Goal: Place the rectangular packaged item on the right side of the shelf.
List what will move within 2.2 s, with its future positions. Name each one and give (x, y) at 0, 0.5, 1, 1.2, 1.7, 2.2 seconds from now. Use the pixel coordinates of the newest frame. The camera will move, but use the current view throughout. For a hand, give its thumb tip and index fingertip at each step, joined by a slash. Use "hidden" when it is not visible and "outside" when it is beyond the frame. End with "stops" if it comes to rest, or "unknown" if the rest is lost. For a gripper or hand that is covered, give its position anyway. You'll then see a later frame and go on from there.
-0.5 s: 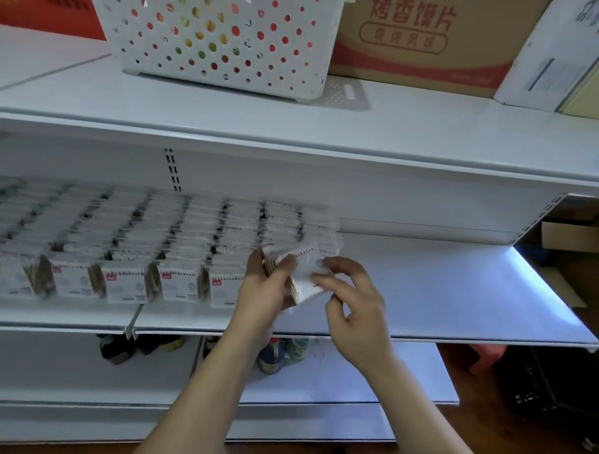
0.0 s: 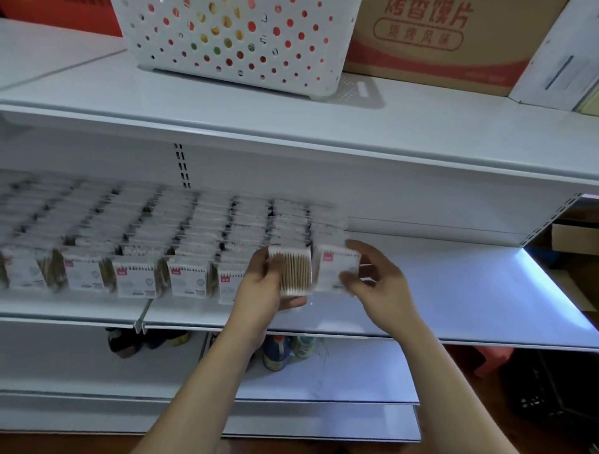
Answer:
pack of cotton swabs: (337, 269) (328, 267) (338, 255) hidden hidden hidden
pack of cotton swabs: (291, 272) (283, 281) (310, 272) (328, 275) (333, 275) (327, 278)
left hand: (278, 255)/(285, 251) (265, 256)/(268, 256) (300, 271)/(304, 255) (300, 263)/(314, 251) (317, 270)/(315, 250) (276, 318)/(285, 268)
right hand: (345, 272)/(346, 244) (334, 270)/(330, 254) (317, 285)/(315, 270) (342, 287)/(344, 270) (342, 276)/(345, 252) (332, 281)/(331, 264)

